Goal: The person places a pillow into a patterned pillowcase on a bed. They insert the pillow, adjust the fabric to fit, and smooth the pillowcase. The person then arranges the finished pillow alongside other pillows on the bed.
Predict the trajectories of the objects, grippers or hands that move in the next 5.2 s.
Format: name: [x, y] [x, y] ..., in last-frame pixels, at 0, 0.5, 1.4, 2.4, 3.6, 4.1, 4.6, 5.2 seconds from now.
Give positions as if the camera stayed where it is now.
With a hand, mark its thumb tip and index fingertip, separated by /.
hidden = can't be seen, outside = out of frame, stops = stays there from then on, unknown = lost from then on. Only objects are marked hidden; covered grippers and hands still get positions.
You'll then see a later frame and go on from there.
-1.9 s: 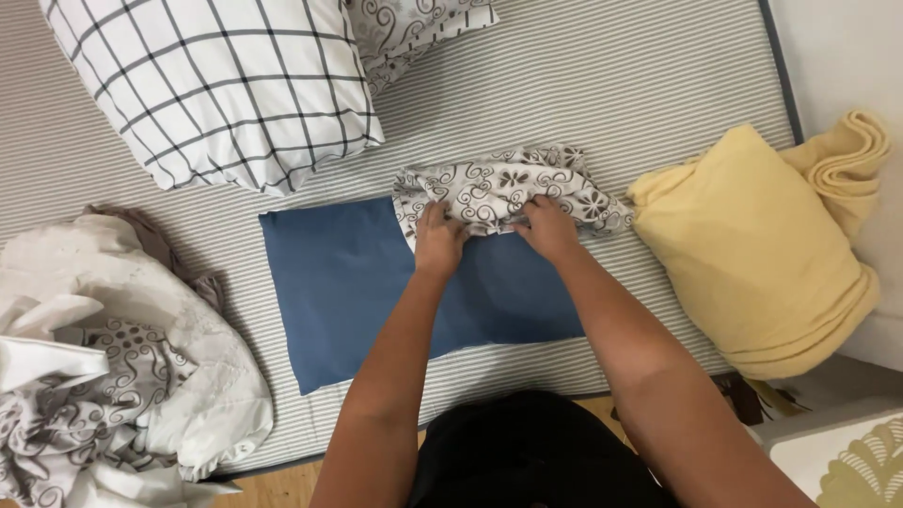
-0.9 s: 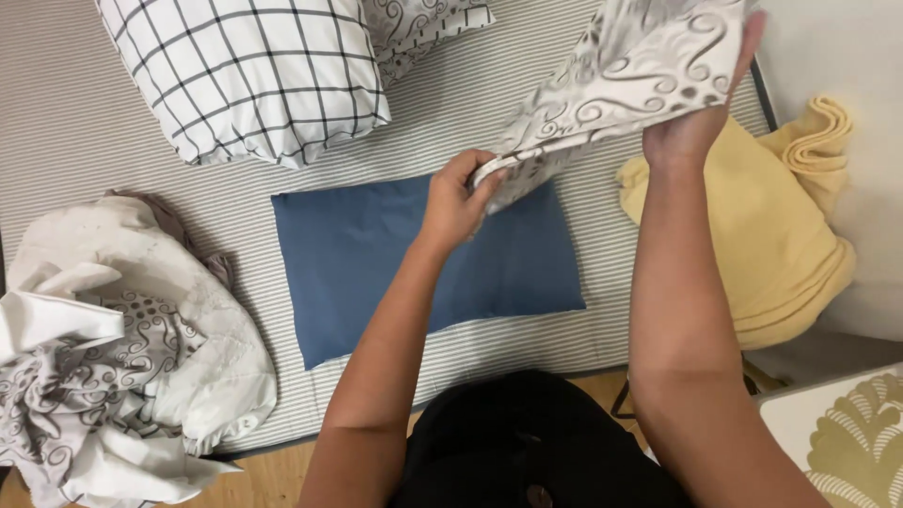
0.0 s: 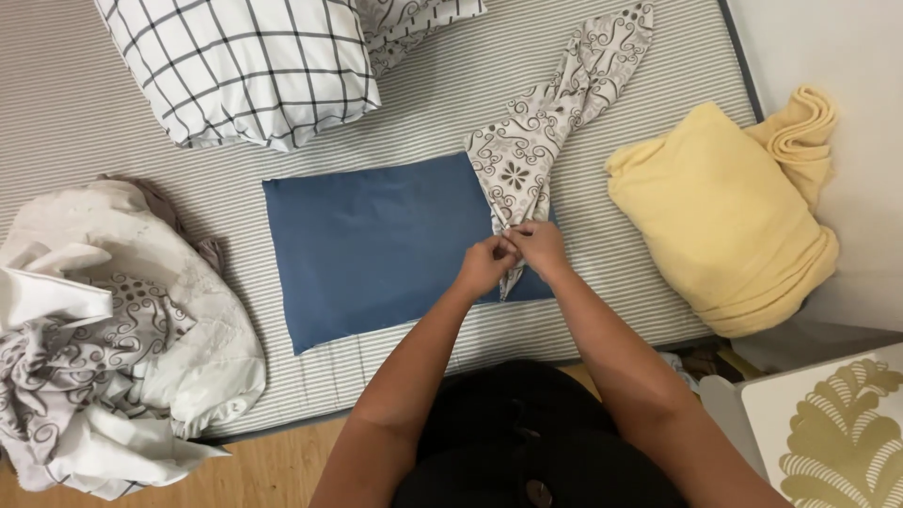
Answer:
gray floral patterned pillowcase: [543, 130] [535, 131] [538, 147] [524, 124] [445, 71] [443, 135] [433, 118] [431, 131]
blue pillow: [402, 250] [402, 250] [402, 250] [402, 250] [478, 198] [452, 264] [459, 257] [455, 277]
left hand: [516, 258]/[510, 255] [501, 223]/[501, 230] [440, 127]/[437, 108] [427, 171]/[431, 154] [373, 183]/[387, 187] [334, 162]/[330, 162] [378, 122]/[368, 137] [387, 168]/[384, 167]
right hand: [505, 232]/[508, 233] [525, 222]/[515, 224] [613, 219]/[618, 207] [564, 263]/[563, 264] [580, 85]/[597, 62] [526, 203]/[531, 175] [534, 257]/[531, 222] [429, 181]/[433, 143]

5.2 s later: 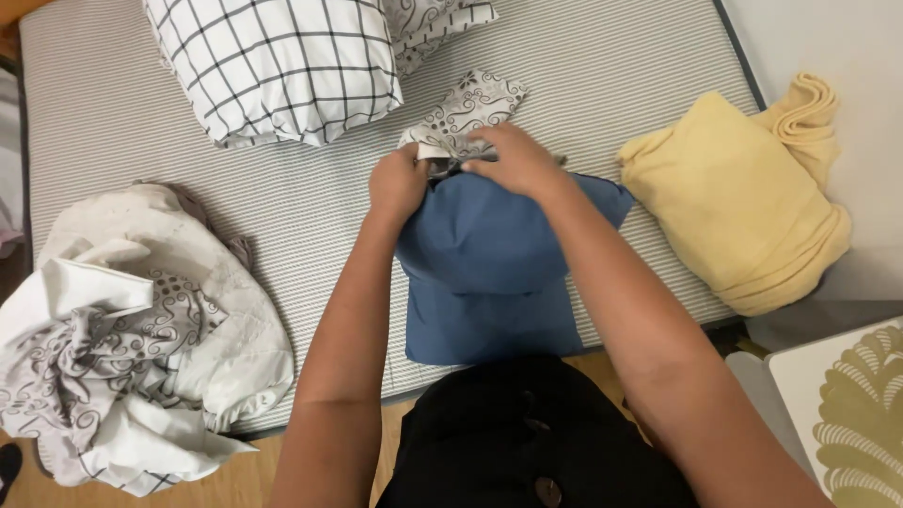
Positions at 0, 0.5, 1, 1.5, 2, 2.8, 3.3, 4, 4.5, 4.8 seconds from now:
gray floral patterned pillowcase: [468, 120] [457, 125] [459, 124] [447, 131] [452, 149] [460, 142] [453, 123] [440, 123] [435, 138] [429, 144]
blue pillow: [494, 261] [488, 253] [487, 252] [496, 250] [506, 249] [509, 244] [478, 244] [480, 247] stops
left hand: [425, 158]/[421, 158] [361, 157]/[356, 153] [369, 202]/[375, 190] [404, 214]/[404, 200] [490, 241]/[461, 212] [478, 216]/[454, 184] [411, 159]/[403, 149] [470, 164]/[449, 140] [518, 179]/[533, 164] [500, 194]/[514, 183]
right hand: [468, 168]/[472, 131] [466, 169]/[478, 168] [459, 174]/[462, 162] [427, 204]/[431, 141] [474, 171]/[469, 154] [562, 149]/[568, 144] [498, 226]/[519, 164] [478, 223]/[510, 178] [497, 194]/[539, 164] [492, 184]/[519, 138]

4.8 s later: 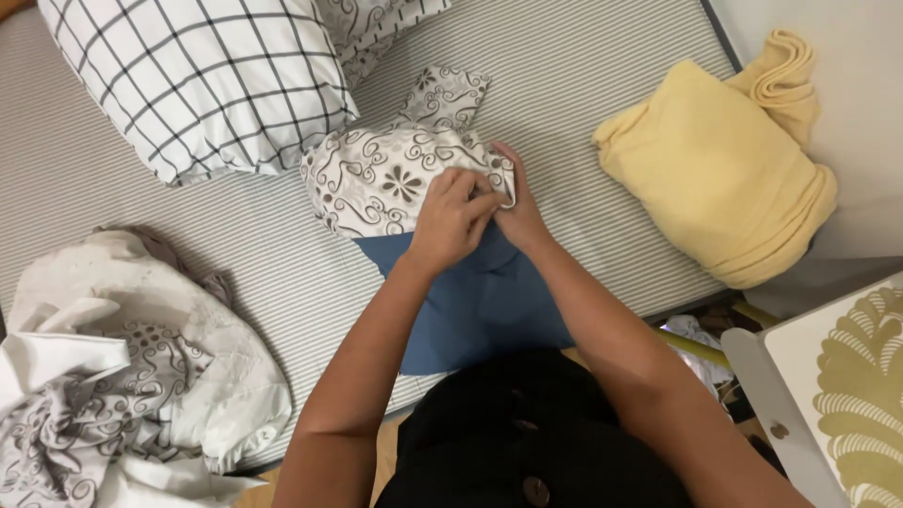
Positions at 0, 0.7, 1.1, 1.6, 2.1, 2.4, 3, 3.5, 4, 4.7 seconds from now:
gray floral patterned pillowcase: [406, 162] [400, 153] [406, 154] [422, 157] [421, 142] [417, 140] [426, 136] [450, 163] [458, 130] [455, 136]
blue pillow: [473, 279] [473, 271] [464, 278] [474, 277] [469, 271] [474, 269] [477, 266] [477, 286] [475, 261] [474, 258]
left hand: [488, 208]/[501, 195] [468, 191]/[452, 132] [430, 196]/[437, 174] [472, 233]/[473, 228] [471, 190]/[472, 172] [476, 164]/[474, 147] [468, 209]/[465, 197] [485, 267]/[490, 258] [393, 165]/[401, 154] [419, 211]/[430, 200]
right hand: [478, 192]/[500, 141] [508, 183]/[520, 155] [487, 218]/[487, 205] [500, 229]/[495, 218] [492, 238]/[485, 214] [472, 198]/[476, 157] [500, 222]/[504, 181] [502, 250]/[498, 248] [539, 222]/[532, 209] [493, 283]/[494, 245]

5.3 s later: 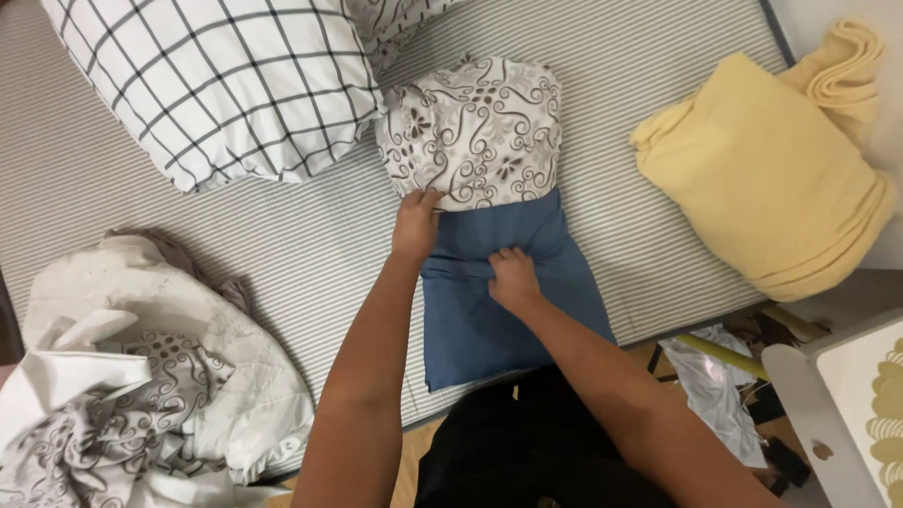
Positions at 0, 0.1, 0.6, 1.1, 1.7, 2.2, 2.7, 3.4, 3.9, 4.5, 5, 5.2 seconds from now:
gray floral patterned pillowcase: [473, 137] [468, 127] [485, 116] [461, 119] [479, 116] [466, 96] [481, 100] [512, 114] [503, 140] [510, 154] [493, 157] [483, 156]
blue pillow: [494, 261] [500, 257] [554, 250] [553, 263] [534, 259] [537, 242] [534, 236] [546, 244] [534, 263] [539, 268] stops
left hand: [432, 213]/[440, 193] [425, 202]/[433, 182] [397, 170]/[398, 167] [494, 196]/[504, 176] [511, 193]/[514, 177] [563, 163]/[557, 159] [504, 166]/[512, 119] [491, 200]/[500, 176] [435, 243]/[432, 240] [458, 270]/[460, 262] [446, 266]/[450, 256] [437, 268]/[438, 256]
right hand: [496, 280]/[492, 260] [509, 270]/[502, 252] [610, 229]/[608, 216] [613, 240]/[608, 218] [599, 225]/[580, 227] [561, 161]/[560, 130] [586, 185]/[576, 168] [560, 213]/[570, 190] [577, 226]/[571, 208] [524, 287]/[543, 254] [490, 322]/[512, 270] [510, 306]/[514, 291]

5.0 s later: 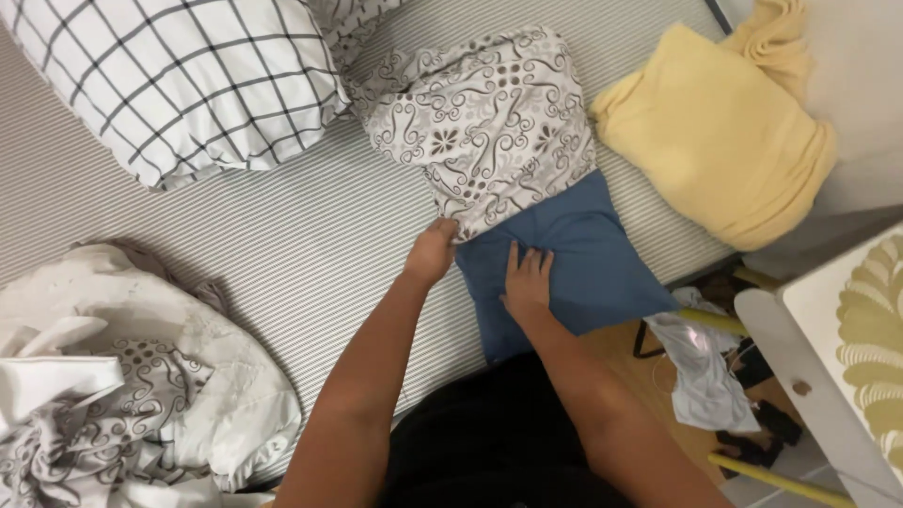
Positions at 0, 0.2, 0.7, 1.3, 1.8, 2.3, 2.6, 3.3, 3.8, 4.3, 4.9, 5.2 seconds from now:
gray floral patterned pillowcase: [487, 130] [477, 128] [468, 133] [491, 128] [438, 108] [498, 131] [496, 131] [494, 132] [524, 101] [519, 136] [518, 126] [508, 116]
blue pillow: [547, 240] [544, 240] [508, 254] [543, 259] [501, 226] [523, 234] [521, 239] [531, 240] [541, 226] [553, 254] [532, 242] [565, 198]
left hand: [452, 243]/[455, 233] [444, 246]/[444, 234] [434, 195]/[432, 172] [523, 210]/[523, 187] [539, 189]/[529, 153] [457, 252]/[443, 224] [447, 241]/[427, 213] [442, 237]/[421, 210] [451, 166]/[445, 142] [542, 231]/[547, 197] [437, 234]/[439, 216] [485, 260]/[495, 245]
right hand: [501, 297]/[517, 243] [518, 280]/[520, 265] [532, 237]/[532, 227] [575, 224]/[573, 223] [575, 215]/[565, 216] [579, 234]/[599, 214] [525, 259]/[550, 225] [510, 250]/[509, 224] [575, 190]/[583, 171] [604, 189]/[612, 182] [587, 173]/[590, 170] [631, 117]/[639, 113]

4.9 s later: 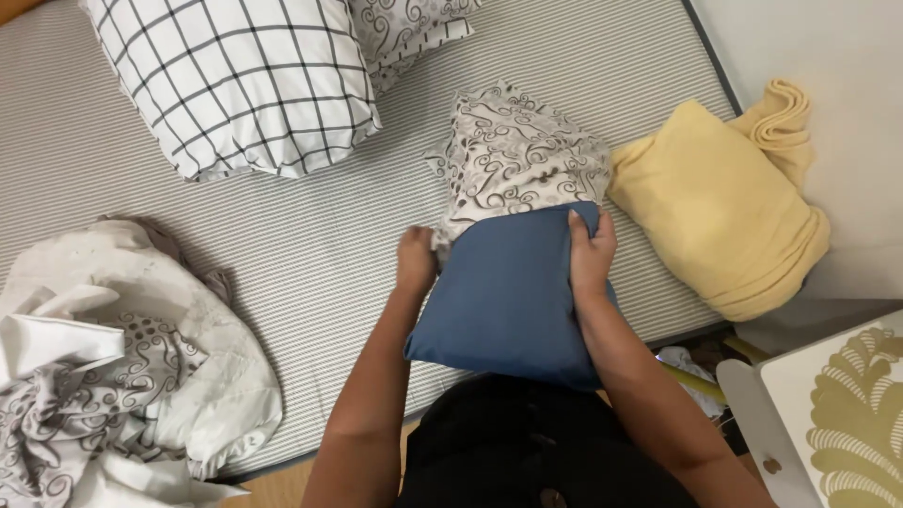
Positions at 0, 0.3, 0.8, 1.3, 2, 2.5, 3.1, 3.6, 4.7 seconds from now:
gray floral patterned pillowcase: [519, 158] [508, 147] [505, 130] [498, 138] [500, 177] [498, 177] [476, 204] [475, 200] [519, 166]
blue pillow: [515, 268] [552, 231] [489, 245] [488, 255] [482, 321] [465, 315] [451, 342] [475, 338] [523, 277]
left hand: [429, 247]/[433, 230] [468, 278]/[480, 265] [403, 277]/[413, 275] [498, 295]/[480, 253] [474, 314]/[472, 289] [434, 279]/[437, 265] [410, 321]/[411, 319] [382, 321]/[391, 310] [445, 225]/[452, 218]
right hand: [574, 211]/[578, 208] [620, 165]/[629, 163] [506, 234]/[523, 214] [538, 240]/[547, 222] [537, 331]/[538, 324] [496, 314]/[495, 289] [474, 352]/[466, 331] [436, 329]/[422, 309] [514, 322]/[529, 264]

